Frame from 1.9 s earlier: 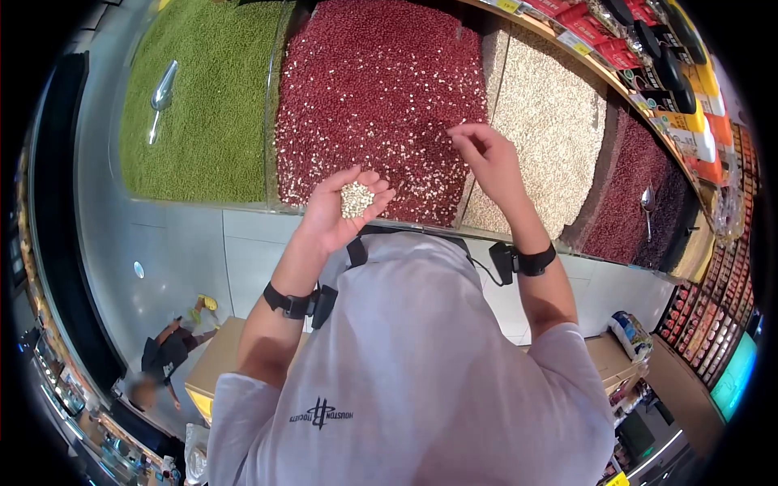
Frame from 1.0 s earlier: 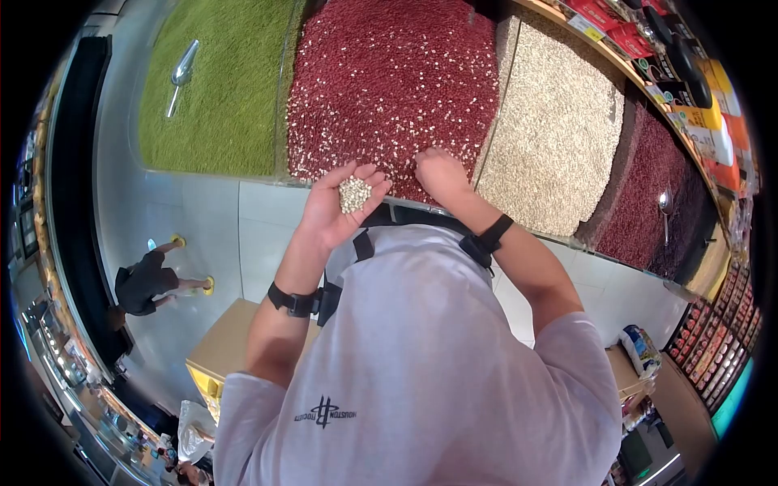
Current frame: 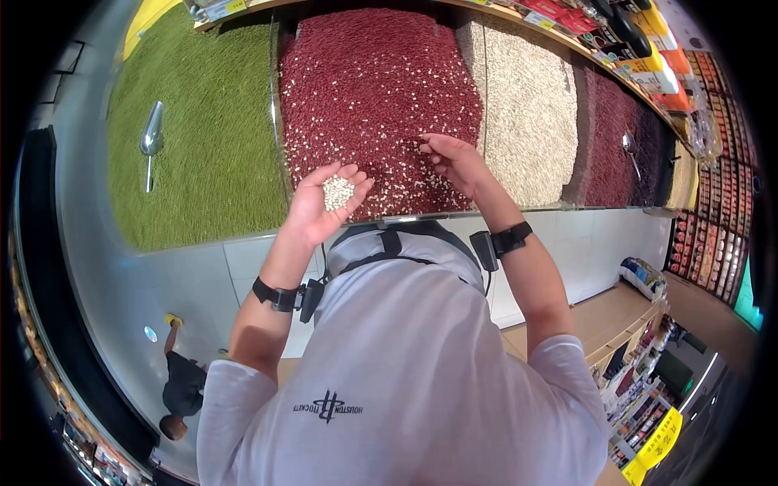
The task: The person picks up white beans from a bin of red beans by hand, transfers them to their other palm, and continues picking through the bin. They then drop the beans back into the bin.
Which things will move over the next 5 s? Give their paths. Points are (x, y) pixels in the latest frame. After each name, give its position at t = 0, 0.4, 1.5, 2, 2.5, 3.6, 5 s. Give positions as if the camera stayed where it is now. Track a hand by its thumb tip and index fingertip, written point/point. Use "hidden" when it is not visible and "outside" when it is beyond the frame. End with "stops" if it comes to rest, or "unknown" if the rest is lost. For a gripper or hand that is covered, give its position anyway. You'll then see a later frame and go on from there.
handful of white beans: (337, 192) (352, 176) (404, 163) (389, 168) (349, 179) (348, 178) (349, 171)
left hand: (337, 161)/(350, 165) (353, 146)/(368, 153) (406, 130)/(426, 139) (391, 135)/(410, 145) (348, 150)/(366, 152) (349, 149)/(364, 152) (349, 143)/(365, 146)
right hand: (432, 137)/(422, 135) (430, 140)/(426, 133) (432, 152)/(421, 142) (471, 123)/(444, 123) (453, 164)/(450, 158) (435, 140)/(426, 141) (445, 128)/(428, 124)

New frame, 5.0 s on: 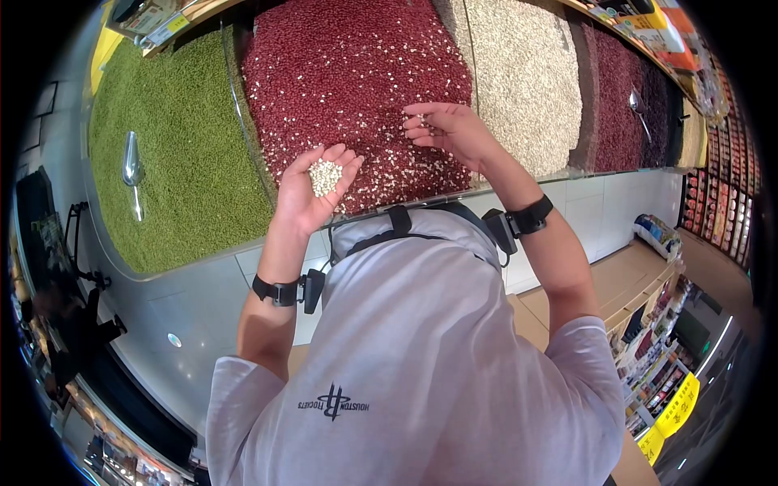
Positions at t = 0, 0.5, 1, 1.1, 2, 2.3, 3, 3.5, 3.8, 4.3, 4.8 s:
handful of white beans: (325, 177) (323, 179) (326, 178) (326, 178) (327, 176) (328, 175) (351, 176) (360, 178) (332, 181) (335, 190) (328, 196)
left hand: (321, 146)/(338, 146) (320, 148)/(335, 147) (321, 146)/(340, 147) (322, 146)/(340, 147) (322, 145)/(340, 144) (325, 144)/(342, 144) (351, 142)/(373, 148) (358, 141)/(382, 149) (328, 150)/(345, 152) (332, 159)/(345, 161) (324, 166)/(339, 166)
right hand: (427, 111)/(408, 109) (432, 109)/(412, 107) (438, 128)/(415, 113) (437, 128)/(413, 114) (431, 118)/(416, 107) (436, 119)/(422, 108) (427, 123)/(399, 115) (453, 120)/(422, 111) (459, 157)/(452, 150) (430, 168)/(433, 155) (414, 168)/(419, 153)

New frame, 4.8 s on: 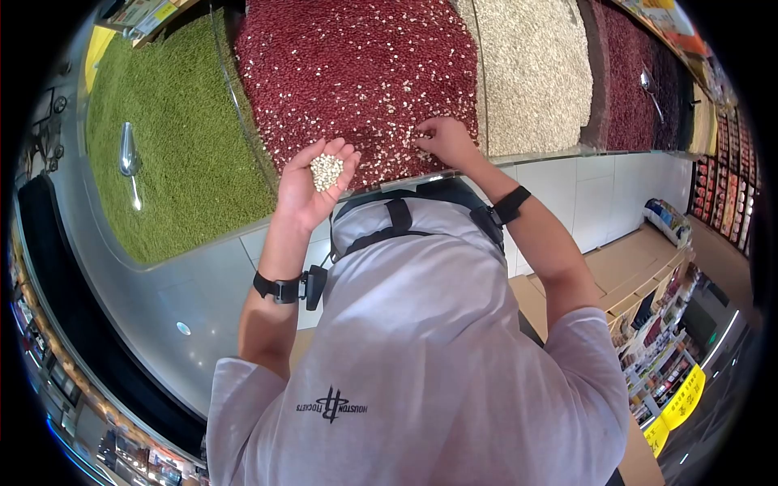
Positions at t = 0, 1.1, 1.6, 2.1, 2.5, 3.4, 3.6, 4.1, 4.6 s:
handful of white beans: (326, 171) (328, 159) (322, 155) (326, 155) (343, 153) (377, 146) (377, 142) (376, 139) (368, 139)
left hand: (321, 139)/(336, 139) (322, 126)/(340, 127) (319, 122)/(334, 123) (322, 123)/(337, 123) (340, 120)/(359, 123) (372, 112)/(397, 111) (373, 109)/(401, 107) (373, 104)/(399, 104) (371, 104)/(389, 106)
right hand: (418, 142)/(423, 125) (437, 101)/(420, 97) (428, 106)/(418, 95) (424, 110)/(418, 95) (417, 115)/(413, 101) (407, 137)/(369, 124) (406, 130)/(365, 113) (400, 123)/(356, 107) (390, 138)/(388, 129)

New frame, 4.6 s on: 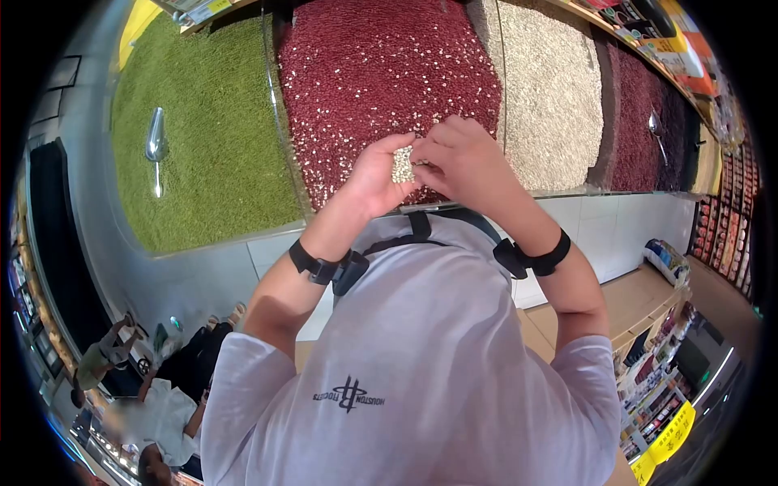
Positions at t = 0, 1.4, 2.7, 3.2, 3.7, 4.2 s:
handful of white beans: (402, 164) (329, 201) (368, 181) (373, 180) (395, 176) (395, 177)
left hand: (408, 133)/(425, 136) (320, 173)/(337, 173) (366, 151)/(381, 154) (372, 146)/(394, 153) (398, 138)/(425, 141) (395, 139)/(418, 137)
right hand: (425, 165)/(425, 157) (440, 188)/(441, 176) (463, 128)/(442, 134) (454, 125)/(423, 125) (415, 159)/(389, 142) (413, 176)/(390, 160)

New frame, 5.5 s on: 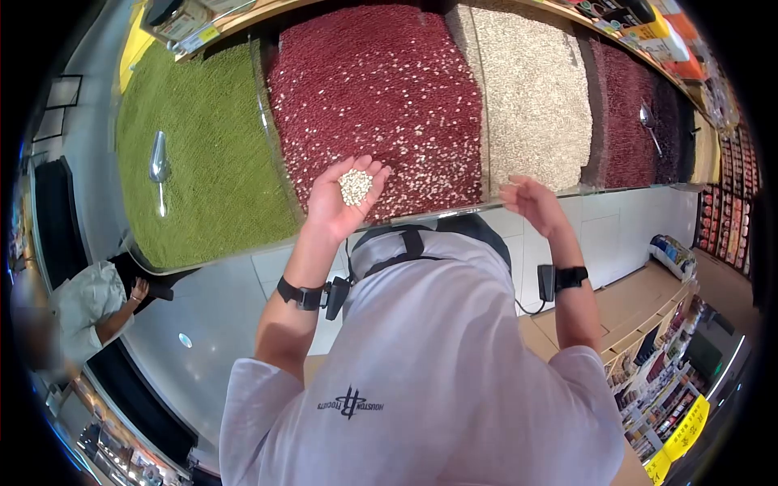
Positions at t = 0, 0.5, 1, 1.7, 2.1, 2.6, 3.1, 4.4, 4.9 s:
handful of white beans: (355, 186) (517, 148) hidden hidden hidden hidden hidden hidden hidden
left hand: (351, 157)/(364, 156) (520, 120)/(533, 124) (563, 96)/(557, 111) (442, 178)/(431, 188) (359, 229)/(371, 217) (384, 204)/(393, 210) (365, 184)/(368, 196) stops
right hand: (524, 181)/(510, 175) (580, 214)/(573, 207) (605, 230)/(600, 223) (566, 184)/(557, 181) (505, 175)/(496, 177) (459, 168)/(456, 164) (438, 168)/(436, 161) (431, 173)/(430, 169) (436, 172)/(434, 168)

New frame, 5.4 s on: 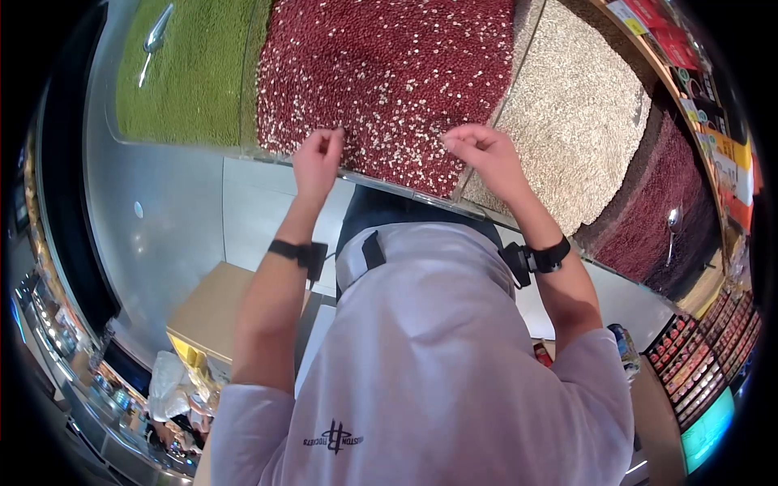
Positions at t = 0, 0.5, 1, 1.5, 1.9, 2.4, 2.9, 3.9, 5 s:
left hand: (344, 133)/(342, 138) (420, 194)/(424, 178) (325, 165)/(325, 157) (143, 106)/(139, 103) (132, 90)/(138, 84) (130, 102)/(133, 107) (236, 153)/(238, 152) (274, 138)/(271, 136) (300, 142)/(301, 139)
right hand: (449, 142)/(444, 138) (427, 184)/(418, 186) (422, 178)/(412, 178) (411, 202)/(409, 197) (381, 232)/(381, 224) (364, 231)/(367, 224) (402, 239)/(399, 232) outside (436, 172)/(429, 163)

